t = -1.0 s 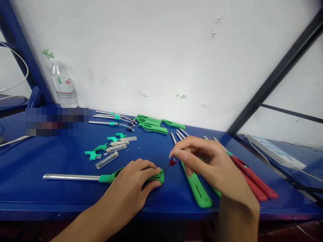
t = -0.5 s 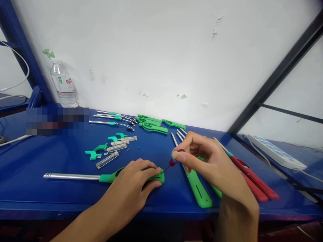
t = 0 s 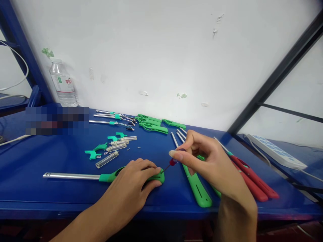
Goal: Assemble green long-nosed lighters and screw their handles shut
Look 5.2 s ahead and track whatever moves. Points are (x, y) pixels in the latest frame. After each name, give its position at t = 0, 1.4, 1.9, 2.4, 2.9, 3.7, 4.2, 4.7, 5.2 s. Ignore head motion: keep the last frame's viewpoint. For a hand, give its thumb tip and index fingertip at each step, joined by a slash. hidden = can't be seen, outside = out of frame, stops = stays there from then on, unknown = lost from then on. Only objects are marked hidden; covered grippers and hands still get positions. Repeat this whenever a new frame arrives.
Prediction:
small red and purple screwdriver: (173, 161) (172, 160) (170, 159) (170, 159) (168, 160) (166, 160) (167, 161) (166, 160) (165, 159)
right hand: (164, 156)/(185, 159) (164, 149)/(185, 155) (163, 148)/(182, 154) (162, 150)/(180, 154) (163, 150)/(178, 154) (160, 151)/(173, 155) (162, 151)/(171, 158) (163, 151)/(165, 160) (161, 150)/(166, 162)

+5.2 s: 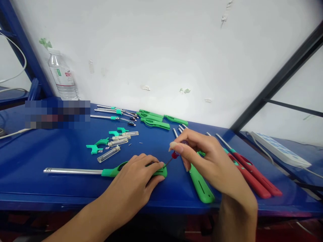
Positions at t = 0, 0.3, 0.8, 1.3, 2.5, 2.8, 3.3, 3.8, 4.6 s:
green long-nosed lighter: (111, 173) (111, 172) (111, 172) (111, 172) (111, 173) (110, 173) (111, 174) (101, 175) (129, 145)
small red and purple screwdriver: (175, 155) (175, 156) (176, 156) (175, 154) (178, 142) (166, 162) stops
left hand: (161, 173)/(167, 166) (161, 172)/(167, 166) (161, 173)/(167, 166) (161, 172)/(167, 166) (161, 172)/(167, 166) (158, 174)/(165, 167) (131, 175)/(140, 172) (123, 175)/(142, 172) (125, 142)/(128, 147)
right hand: (167, 145)/(172, 157) (166, 148)/(170, 158) (165, 148)/(170, 157) (166, 143)/(173, 155) (168, 140)/(171, 148) (163, 160)/(165, 168) (167, 159)/(166, 163) (160, 163)/(161, 173) (160, 161)/(155, 143)

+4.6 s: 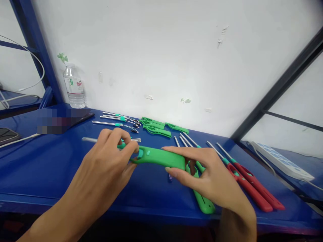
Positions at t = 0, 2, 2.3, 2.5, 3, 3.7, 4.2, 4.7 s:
green long-nosed lighter: (137, 153) (157, 145) (162, 147) (168, 151) (180, 157) (182, 176) (187, 177) (191, 177)
left hand: (133, 150)/(136, 154) (165, 160)/(155, 165) unknown
right hand: (164, 168)/(160, 152) (168, 163)/(164, 164) (170, 160)/(165, 162) (168, 160)/(156, 150) (173, 147)/(175, 155) (174, 162)/(172, 160) (177, 158)/(174, 156) (180, 158)/(178, 157)

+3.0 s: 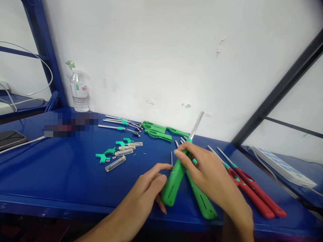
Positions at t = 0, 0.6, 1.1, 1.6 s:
green long-nosed lighter: (182, 161) (183, 180) (189, 181) (192, 181)
green handle shell half: (158, 136) (158, 136) (158, 136) (166, 134)
left hand: (169, 172)/(173, 170) (170, 187)/(176, 196) (161, 144)/(162, 145) (161, 138)/(161, 132)
right hand: (175, 151)/(177, 159) (175, 166)/(174, 164) (178, 162)/(176, 160) (182, 162)/(180, 161)

